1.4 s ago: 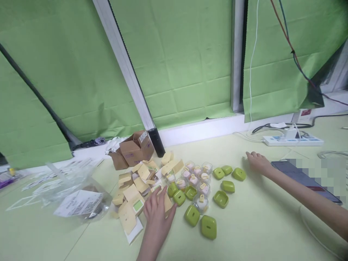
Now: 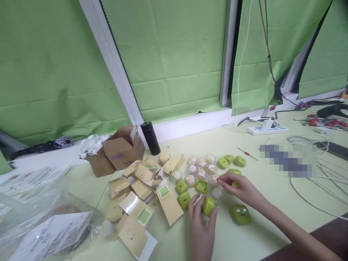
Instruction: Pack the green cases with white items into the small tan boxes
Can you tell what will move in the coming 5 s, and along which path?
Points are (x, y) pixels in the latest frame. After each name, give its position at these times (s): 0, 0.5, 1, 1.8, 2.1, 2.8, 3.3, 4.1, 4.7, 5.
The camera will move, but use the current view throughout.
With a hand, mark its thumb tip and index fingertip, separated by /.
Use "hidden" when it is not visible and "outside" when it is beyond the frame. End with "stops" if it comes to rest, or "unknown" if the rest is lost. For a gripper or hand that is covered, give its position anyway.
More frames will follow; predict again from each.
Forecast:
green case with slot: (208, 206) (221, 175) (240, 166) (240, 174) (245, 175) (212, 161) (217, 163) (225, 166) (235, 169) (232, 171)
white rounded item: (216, 193) hidden hidden hidden hidden (219, 194) (247, 161) (243, 160) (239, 160) (231, 173)
clear plastic cup: (216, 194) (216, 194) (216, 194) hidden hidden (220, 195) (249, 160) (250, 173) stops
yellow pull loop: (219, 181) (224, 176) (228, 177) (234, 179) (223, 181) (204, 165) (210, 168) (218, 171) hidden hidden
left hand: (212, 207)/(206, 196) (212, 178)/(213, 174) (232, 166)/(233, 168) (234, 181)/(233, 180) (228, 179)/(224, 181) (200, 165)/(202, 162) (206, 167)/(207, 161) (215, 170)/(214, 166) (233, 179)/(219, 165) (236, 183)/(225, 169)
right hand: (220, 182)/(218, 185) (226, 179)/(220, 177) (233, 168)/(229, 169) (241, 194)/(232, 175) (237, 187)/(234, 170) (222, 195)/(214, 189) (246, 153)/(241, 159) (245, 178)/(246, 173) (241, 161)/(236, 156) (236, 177)/(226, 167)

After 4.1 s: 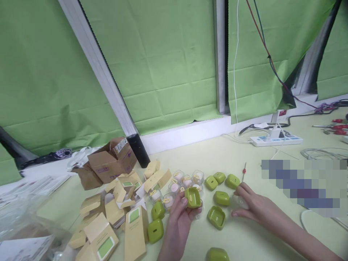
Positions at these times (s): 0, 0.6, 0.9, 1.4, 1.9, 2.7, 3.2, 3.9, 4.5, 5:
green case with slot: (193, 197) (204, 203) (203, 206) (209, 212) (206, 210) hidden hidden (200, 211) (231, 189) (240, 205)
white rounded item: (228, 185) (222, 185) (210, 202) (215, 208) (212, 207) (220, 232) (216, 233) (204, 215) (229, 197) hidden
clear plastic cup: (239, 204) (235, 206) (235, 206) (235, 206) (235, 206) (235, 206) (235, 206) (235, 206) (235, 206) (239, 214)
yellow pull loop: (194, 199) hidden hidden hidden hidden hidden hidden hidden (242, 186) hidden
left hand: (188, 199)/(190, 192) (206, 214)/(196, 191) (211, 220)/(203, 197) (216, 225)/(210, 200) (212, 219)/(203, 205) (212, 233)/(212, 221) (210, 232)/(210, 219) (214, 224)/(196, 202) outside/(220, 232) (170, 202)/(172, 200)
right hand: (232, 209)/(235, 201) (219, 189)/(216, 181) (210, 211)/(202, 196) (215, 213)/(205, 202) (213, 214)/(202, 199) (217, 237)/(211, 230) (219, 238)/(209, 232) (217, 226)/(204, 199) (235, 200)/(226, 181) (249, 213)/(227, 199)

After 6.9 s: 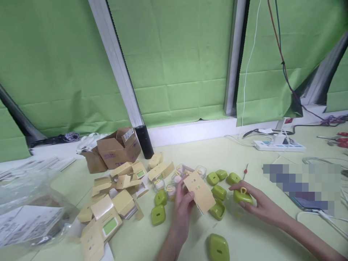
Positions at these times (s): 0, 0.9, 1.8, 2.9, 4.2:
green case with slot: (243, 196) (238, 206) (224, 175) (221, 175) (224, 173)
clear plastic cup: (241, 205) (235, 214) (214, 181) hidden hidden
yellow pull loop: (244, 191) hidden (232, 173) (226, 175) (228, 174)
small tan box with green label: (199, 192) (197, 191) (195, 206) (197, 182) (203, 185)
left hand: (192, 191)/(186, 176) (190, 191)/(185, 176) (191, 191)/(184, 179) (187, 185)/(179, 174) (181, 184)/(185, 175)
right hand: (240, 202)/(230, 191) (239, 213)/(226, 197) (223, 180)/(218, 167) (219, 174)/(213, 172) (220, 173)/(216, 172)

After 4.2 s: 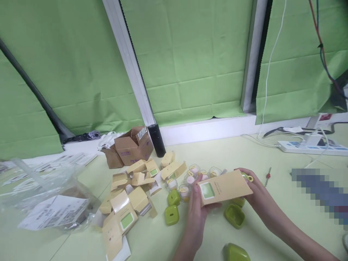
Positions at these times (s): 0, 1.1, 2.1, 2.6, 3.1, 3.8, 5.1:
green case with slot: (238, 253) (238, 253) (238, 253) (238, 253) (238, 253) (238, 253) (228, 199)
small tan box with green label: (220, 189) (218, 189) (221, 201) (223, 192) (227, 170) (230, 151) (230, 151)
left hand: (196, 186)/(199, 176) (201, 187)/(210, 184) (213, 208)/(205, 191) (218, 206)/(202, 183) (213, 210)/(206, 191) (216, 209)/(211, 195) (224, 201)/(228, 204)
right hand: (240, 177)/(234, 175) (232, 196)/(223, 183) (232, 189)/(220, 182) (228, 185)/(221, 168) unknown

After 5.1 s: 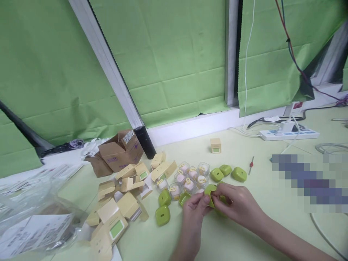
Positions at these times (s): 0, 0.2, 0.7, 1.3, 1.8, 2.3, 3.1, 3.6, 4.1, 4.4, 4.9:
green case with slot: (211, 194) (210, 195) (211, 200) (190, 187) (175, 183) (180, 184) (202, 191) (202, 193) hidden hidden hidden
pinkish-white rounded item: (201, 198) (201, 198) (201, 198) (201, 198) (206, 195) (217, 189) (214, 182) (211, 192) (207, 194) (202, 201) (206, 210)
clear plastic cup: (201, 199) (201, 199) (201, 199) (201, 199) (204, 201) (210, 202) (202, 221) (202, 221) (202, 221) hidden hidden
yellow pull loop: hidden hidden hidden (190, 188) (176, 184) (180, 186) hidden hidden hidden hidden hidden
left hand: (208, 197)/(213, 198) (208, 197)/(212, 196) (214, 201)/(207, 203) (187, 189)/(187, 180) (171, 183)/(175, 180) (174, 184)/(180, 181) (200, 195)/(197, 184) (210, 203)/(204, 185) (209, 205)/(201, 185) (208, 205)/(205, 195) (212, 219)/(211, 206)
right hand: (215, 197)/(217, 204) (214, 196)/(216, 205) (216, 202)/(211, 197) (205, 207)/(199, 181) (210, 198)/(204, 191) (211, 195)/(209, 193) (211, 188)/(210, 175) (211, 198)/(203, 188) (209, 203)/(203, 189) (211, 209)/(207, 198) (215, 219)/(216, 214)

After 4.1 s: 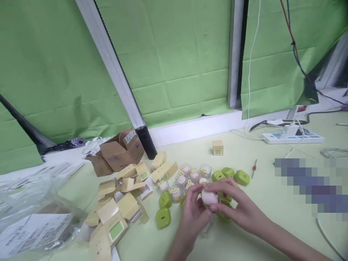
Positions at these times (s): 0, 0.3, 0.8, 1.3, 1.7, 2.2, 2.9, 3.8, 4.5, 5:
green case with slot: hidden hidden hidden hidden (209, 203) (225, 206) (204, 218) (204, 224) (210, 223) (209, 228)
pinkish-white rounded item: (210, 196) (205, 204) (209, 214) (205, 211) (210, 216) (214, 205) hidden hidden hidden hidden
small tan box with green label: (164, 173) (164, 173) (164, 173) (164, 173) (164, 173) (164, 173) (165, 173) (186, 183) (176, 186) (176, 190)
left hand: (212, 208)/(204, 188) (211, 208)/(208, 198) (216, 223)/(214, 209) (212, 220)/(208, 207) (218, 224)/(213, 213) (204, 208)/(198, 191) (166, 178)/(164, 172) (181, 179)/(174, 165) (171, 184)/(165, 171) (169, 186)/(165, 172)
right hand: (213, 206)/(206, 192) (214, 213)/(210, 201) (218, 223)/(220, 218) (218, 218)/(219, 219) (224, 221)/(218, 218) (216, 214)/(212, 195) (203, 219)/(201, 211) (205, 223)/(200, 214) (206, 234)/(202, 224) (208, 231)/(203, 227)

